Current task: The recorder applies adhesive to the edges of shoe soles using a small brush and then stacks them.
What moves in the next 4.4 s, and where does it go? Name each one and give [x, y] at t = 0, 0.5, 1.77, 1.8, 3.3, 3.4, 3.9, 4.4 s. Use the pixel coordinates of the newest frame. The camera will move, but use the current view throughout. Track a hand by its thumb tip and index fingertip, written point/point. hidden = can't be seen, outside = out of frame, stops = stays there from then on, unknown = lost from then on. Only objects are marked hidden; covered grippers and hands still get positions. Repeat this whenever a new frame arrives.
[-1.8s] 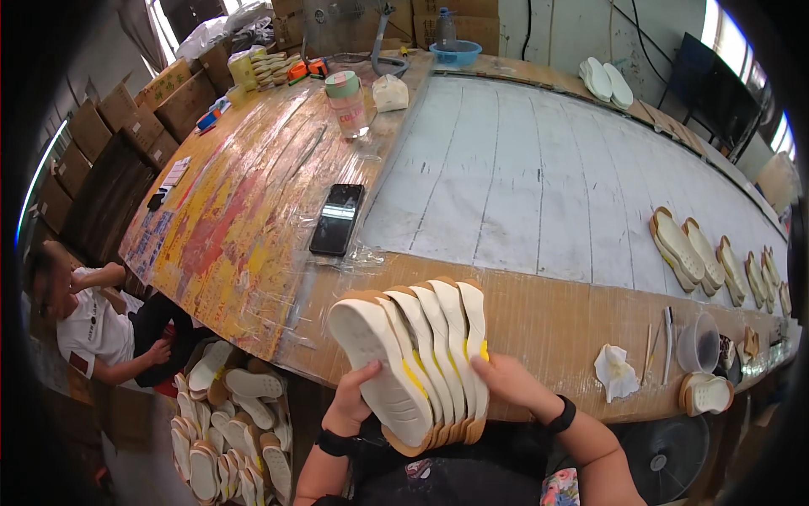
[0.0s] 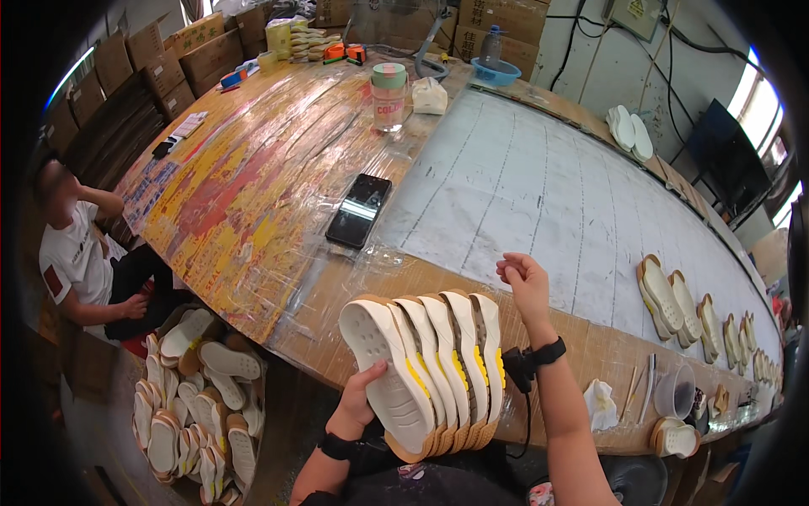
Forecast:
stack of white and tan shoe soles: hidden [426, 374] [446, 347] [428, 343] [220, 385] [218, 393] hidden hidden
right hand: [507, 267]/[504, 259] [512, 319]/[504, 314] [479, 368]/[475, 345] [479, 368]/[472, 346] outside outside [491, 300]/[501, 278] [490, 295]/[494, 288]

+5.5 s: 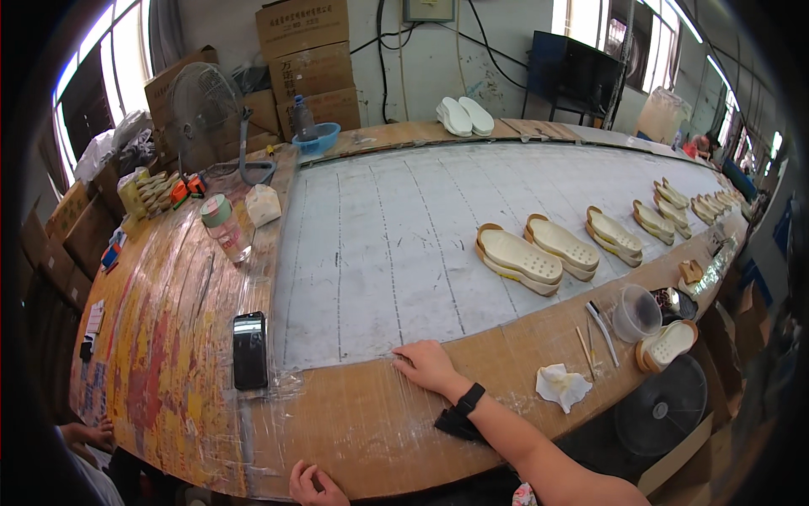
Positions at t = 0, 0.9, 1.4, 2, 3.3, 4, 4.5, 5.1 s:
white and tan shoe sole: [562, 242] [562, 242] [562, 242] [562, 242] [532, 246] [497, 327] [499, 369] [510, 349]
left hand: [320, 471]/[316, 469] [314, 470]/[313, 470] [321, 467]/[314, 469] [321, 469]/[315, 468] [321, 473]/[315, 471] [466, 421]/[470, 409] [465, 435]/[467, 428] [361, 374]/[360, 372]
right hand: [397, 363]/[398, 353] [397, 363]/[396, 353] [398, 361]/[397, 351] [401, 363]/[400, 352] [562, 258]/[574, 249] [519, 395]/[503, 357] [505, 435]/[513, 377] [530, 389]/[516, 358]

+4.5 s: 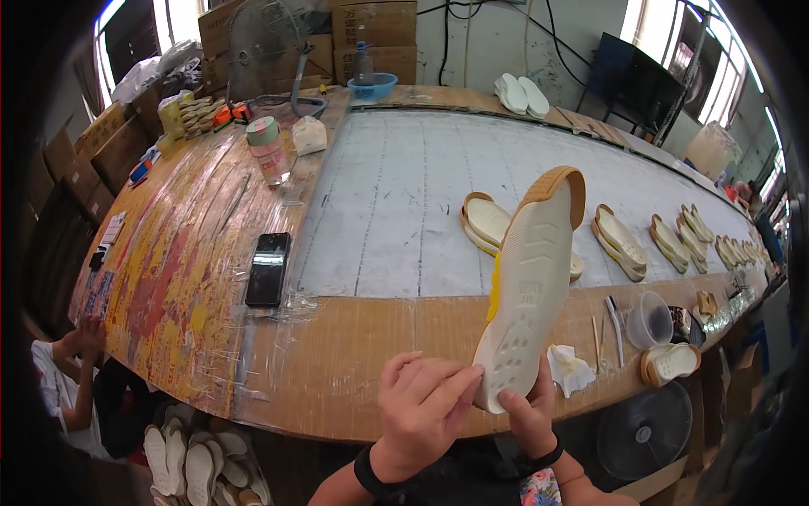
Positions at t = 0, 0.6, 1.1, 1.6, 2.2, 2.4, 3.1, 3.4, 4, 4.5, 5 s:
pair of white and tan shoe soles: [484, 223] [484, 223] [484, 223] [484, 223] [460, 245] [451, 245] [299, 393] [331, 397] [359, 388] [338, 386] [321, 373]
white and tan shoe sole: [528, 288] [537, 293] [571, 244] [552, 231] [515, 244] stops
left hand: [468, 380]/[473, 370] [376, 306]/[375, 304] [333, 332]/[332, 332] [349, 398]/[347, 396] [354, 402]/[351, 399] [359, 399]/[354, 396] [365, 385]/[341, 356] [420, 423]/[358, 367] [404, 427]/[346, 372] [329, 384]/[369, 366] [314, 390]/[295, 367]
right hand: [503, 394]/[523, 339] [536, 357]/[528, 326] [587, 260]/[586, 256] [547, 243]/[551, 239] [490, 260]/[500, 252] [470, 260]/[473, 247] [434, 422]/[422, 374] [434, 420]/[426, 378] [437, 420]/[428, 389] [375, 465]/[399, 391] [498, 273]/[509, 256]

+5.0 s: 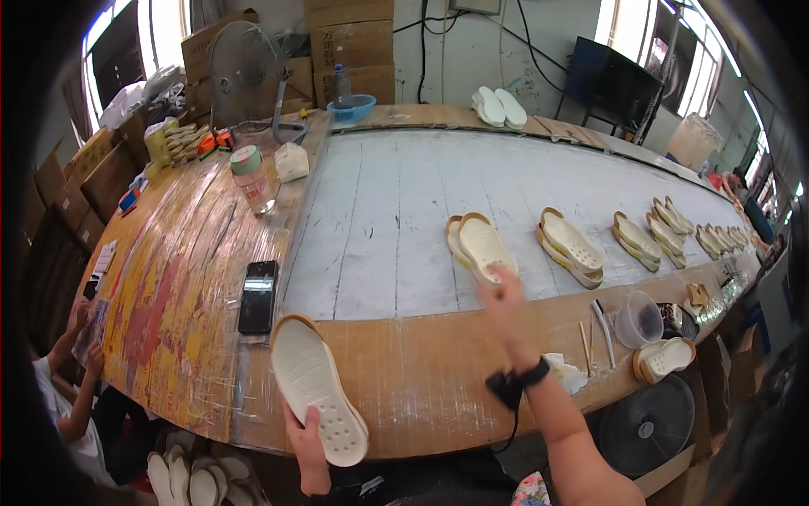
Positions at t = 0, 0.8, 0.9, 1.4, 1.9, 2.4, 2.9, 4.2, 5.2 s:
white and tan shoe sole: [485, 248] [459, 252] [441, 273] [390, 388] [388, 381] [354, 384] [314, 380] [304, 384] [304, 384]
white and tan shoe sole: [460, 245] [441, 269] [418, 287] [374, 397] [364, 391] [392, 384] [336, 388] [309, 391] [309, 391]
pair of white and tan shoe soles: [570, 247] [570, 247] [570, 247] [570, 247] [570, 247] [570, 247] [570, 247] [413, 346] [404, 370]
left hand: [312, 406]/[293, 385] [308, 406]/[281, 384] [330, 413]/[311, 385] [367, 411]/[349, 378] [403, 414]/[339, 370] [348, 421]/[366, 394] [309, 410]/[286, 372] [371, 400]/[349, 360] [386, 396]/[372, 351]
right hand: [481, 288]/[491, 271] [467, 267]/[457, 267] [463, 293]/[442, 287] [453, 419]/[433, 395] [449, 412]/[423, 384] [405, 493]/[407, 425] [541, 248]/[536, 249] [470, 382]/[445, 364] [453, 462]/[457, 362]

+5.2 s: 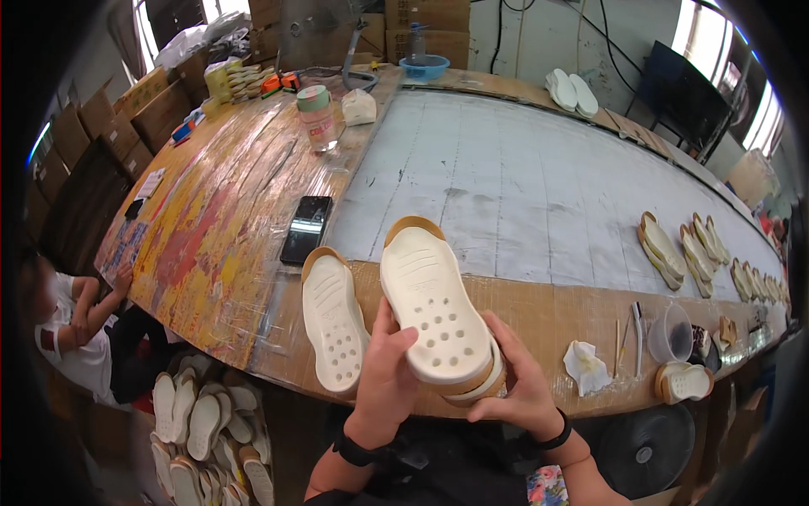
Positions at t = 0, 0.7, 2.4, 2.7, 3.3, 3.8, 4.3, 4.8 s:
pair of white and tan shoe soles: [339, 331] [384, 352] [341, 363] [242, 439] [237, 452] [218, 456] stops
white and tan shoe sole: [332, 319] [362, 325] [314, 359] [232, 434] [233, 459] [219, 463] stops
white and tan shoe sole: [336, 325] [373, 337] [327, 359] [239, 435] [236, 454] [221, 459] stops
pair of white and tan shoe soles: [436, 310] [317, 304] [267, 370] [202, 444] [214, 465] stops
white and tan shoe sole: hidden hidden hidden hidden [268, 441] [268, 421] [254, 406] [255, 408]
left hand: [412, 334]/[406, 292] [310, 357]/[305, 315] [280, 378]/[293, 357] [230, 448]/[235, 427] [265, 461]/[243, 460] [303, 451]/[290, 431] [277, 432]/[268, 413] [275, 432]/[268, 420]
right hand: [464, 418]/[488, 315] [435, 403]/[423, 361] [362, 352]/[352, 337] [282, 415]/[269, 391] [312, 462]/[313, 458] [376, 423]/[367, 418] [389, 431]/[377, 425] [406, 425]/[395, 418]

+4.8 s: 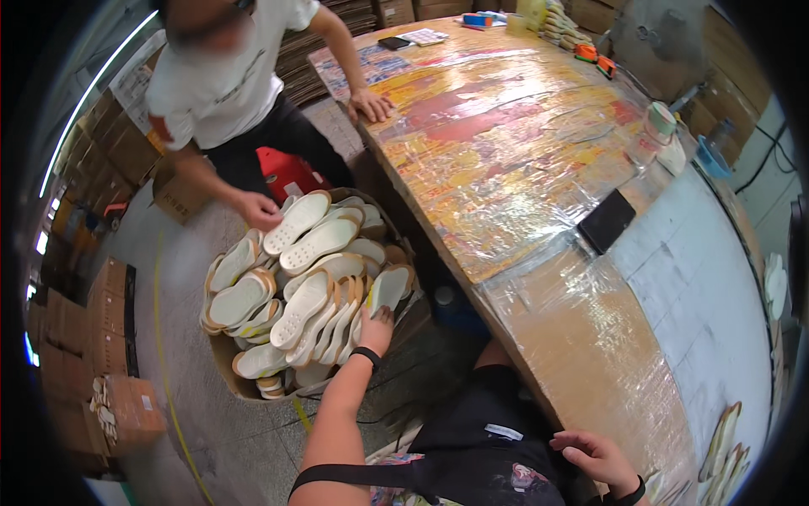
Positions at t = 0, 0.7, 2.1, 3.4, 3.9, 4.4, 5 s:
left hand: [387, 327]/[391, 312] [548, 359]/[561, 348] [566, 361]/[571, 358] [578, 367]/[583, 362] stops
right hand: [567, 452]/[558, 437] [641, 389]/[637, 379] [666, 345]/[664, 342] [659, 347]/[657, 345] [656, 349]/[653, 346] [657, 349]/[654, 347] [656, 351]/[652, 353]

